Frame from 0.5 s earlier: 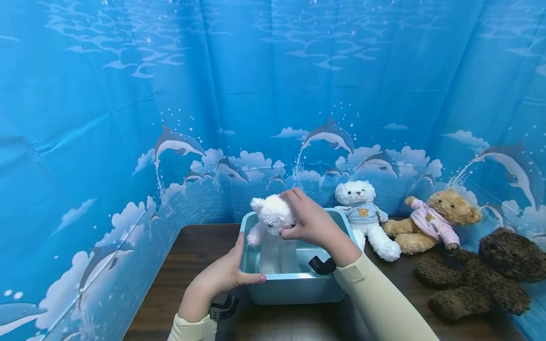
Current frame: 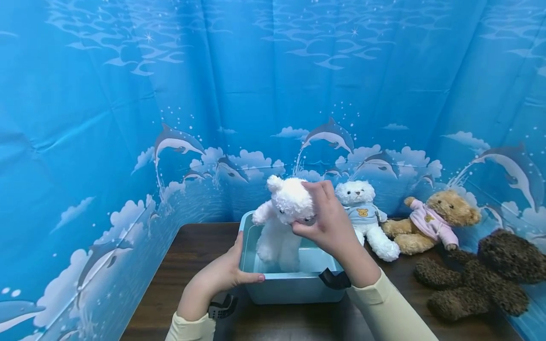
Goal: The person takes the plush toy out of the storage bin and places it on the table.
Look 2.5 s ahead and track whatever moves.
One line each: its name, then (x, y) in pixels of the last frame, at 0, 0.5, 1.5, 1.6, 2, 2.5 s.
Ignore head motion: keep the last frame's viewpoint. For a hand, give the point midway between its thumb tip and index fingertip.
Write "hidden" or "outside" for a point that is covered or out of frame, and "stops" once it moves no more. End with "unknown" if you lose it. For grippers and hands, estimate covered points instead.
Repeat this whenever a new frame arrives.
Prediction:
fluffy white plush lamb: (283, 221) (310, 206) (445, 235) (463, 239) (432, 254) (405, 268)
right hand: (290, 204) (332, 200) unknown

